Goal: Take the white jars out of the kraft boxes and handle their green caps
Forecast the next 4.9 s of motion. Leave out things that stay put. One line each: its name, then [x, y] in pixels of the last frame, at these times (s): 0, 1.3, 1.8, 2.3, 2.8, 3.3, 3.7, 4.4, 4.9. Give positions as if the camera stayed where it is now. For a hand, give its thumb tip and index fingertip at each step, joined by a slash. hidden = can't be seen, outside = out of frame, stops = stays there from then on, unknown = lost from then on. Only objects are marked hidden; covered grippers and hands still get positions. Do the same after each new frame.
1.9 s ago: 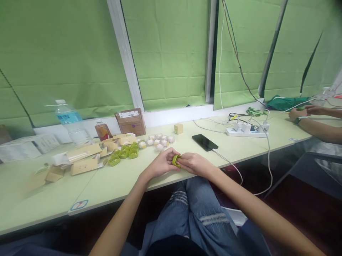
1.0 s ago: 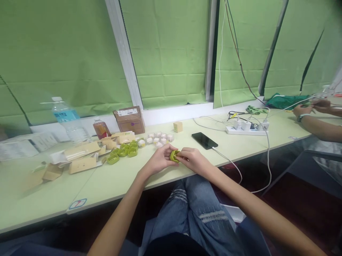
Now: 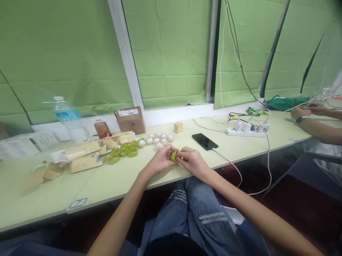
green plastic cap: [174, 156] [176, 156] [176, 156] [177, 156] [180, 151] [180, 154] [180, 153] [189, 148] [190, 147]
left hand: [181, 166]/[178, 154] [183, 167]/[180, 153] [183, 168]/[179, 153] [182, 167]/[180, 152] [177, 149]/[179, 153] [179, 154]/[178, 157] [179, 151]/[176, 155] [160, 143]/[160, 145] [164, 147]/[162, 143]
right hand: [177, 157]/[177, 163] [178, 159]/[178, 165] [180, 158]/[177, 164] [179, 153]/[180, 151] [183, 149]/[183, 152] [180, 150]/[179, 152] [180, 149]/[178, 154] [191, 146]/[190, 150] [190, 144]/[188, 146]

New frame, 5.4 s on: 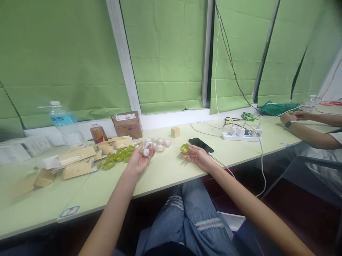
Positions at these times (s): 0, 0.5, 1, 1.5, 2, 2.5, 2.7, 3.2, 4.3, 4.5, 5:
green plastic cap: [184, 149] [181, 153] [180, 152] [179, 153] [178, 153] [179, 154] [179, 153] [176, 160] hidden hidden hidden
small white jar: [146, 151] [148, 152] [152, 149] [173, 151] [174, 152] [174, 152] [174, 151] [178, 160] stops
clear plastic cup with yellow label: [147, 147] [148, 150] [150, 153] [152, 156] stops
left hand: [145, 142]/[149, 143] [157, 151]/[150, 155] [159, 149]/[154, 145] [177, 154]/[173, 147] [176, 154]/[175, 150] [177, 154]/[176, 151] [177, 153]/[176, 150] [179, 162]/[183, 158] stops
right hand: [188, 147]/[185, 147] [183, 150]/[181, 150] [181, 149]/[180, 149] [178, 153]/[177, 150] [179, 151]/[177, 148] [179, 151]/[178, 148] [179, 152]/[179, 148] [181, 163]/[174, 152] [176, 163]/[174, 159] [176, 161]/[175, 159] [179, 161]/[179, 165]

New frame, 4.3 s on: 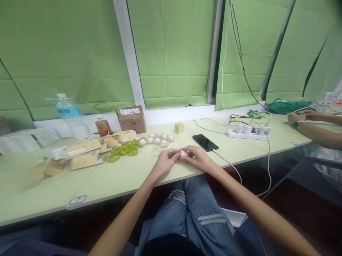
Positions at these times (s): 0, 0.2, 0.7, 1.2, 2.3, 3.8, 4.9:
green plastic cap: hidden hidden hidden hidden [179, 148] hidden [146, 140]
small white jar: [183, 154] [184, 153] [183, 154] [184, 155] [178, 150] [176, 153] [146, 143]
left hand: [183, 154]/[185, 153] [182, 154]/[185, 153] [181, 156]/[185, 154] [182, 158]/[186, 156] [181, 150]/[179, 143] [179, 146]/[180, 146] [154, 142]/[147, 136]
right hand: [180, 158]/[178, 155] [181, 156]/[179, 155] [183, 157]/[183, 161] [185, 159]/[186, 163] [182, 154]/[178, 146] [183, 154]/[174, 146] [156, 152]/[160, 143]

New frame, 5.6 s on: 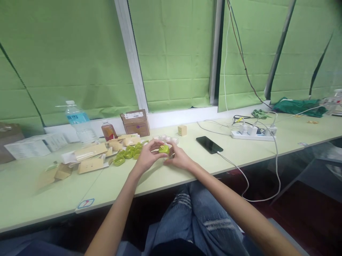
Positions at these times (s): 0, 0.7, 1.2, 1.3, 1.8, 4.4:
green plastic cap: [165, 149] [168, 153] [167, 155] [168, 155] [170, 156] [187, 153]
clear plastic cup with yellow label: [167, 153] [168, 157] [168, 158] [169, 159] [170, 161] [186, 158]
left hand: [169, 156]/[164, 145] [171, 157]/[171, 150] [173, 158]/[175, 153] [173, 157]/[174, 150] [170, 155]/[169, 151] unknown
right hand: [164, 163]/[165, 143] [165, 166]/[165, 146] [166, 165]/[165, 147] [166, 164]/[165, 147] [166, 167]/[167, 149] [184, 159]/[185, 151]

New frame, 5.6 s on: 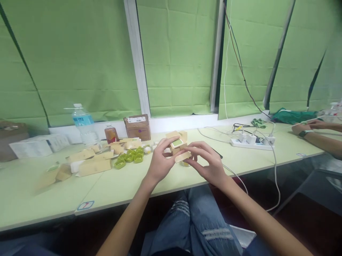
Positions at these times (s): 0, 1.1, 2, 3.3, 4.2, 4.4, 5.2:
green plastic cap: hidden hidden [193, 148] [187, 155] hidden hidden hidden
clear plastic cup with yellow label: [185, 164] hidden [193, 152] hidden hidden hidden hidden
small kraft box: [179, 148] [181, 150] [188, 161] [188, 165] stops
left hand: [184, 151]/[180, 137] [188, 155]/[189, 145] [190, 172]/[194, 152] [194, 174]/[190, 152] [193, 172]/[188, 160] [192, 171]/[189, 162] [194, 174]/[182, 161]
right hand: [188, 161]/[184, 151] [188, 155]/[185, 149] [194, 151]/[190, 149] [191, 163]/[184, 153] [190, 160]/[193, 164] [191, 158]/[189, 161] [188, 159]/[183, 155]

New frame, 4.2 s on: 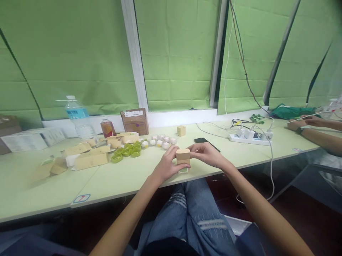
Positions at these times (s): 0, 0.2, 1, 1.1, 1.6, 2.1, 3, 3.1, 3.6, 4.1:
small kraft box: [183, 158] [184, 157] [183, 159] [182, 159] [181, 160] [180, 161] [179, 133] stops
left hand: [190, 167]/[185, 154] [189, 165]/[186, 157] [191, 168]/[179, 155] [191, 168]/[178, 151] [191, 168]/[180, 155] [190, 167]/[182, 161] [179, 164]/[180, 158] [177, 160]/[177, 155] [107, 153]/[86, 153] [103, 160]/[77, 158]
right hand: [187, 154]/[191, 158] [188, 153]/[186, 155] [185, 153]/[180, 149] [185, 152]/[179, 149] [182, 154]/[179, 156] [181, 160]/[179, 161] [180, 137]/[184, 130] [183, 139]/[185, 130] [184, 157]/[179, 158] [183, 157]/[180, 159]

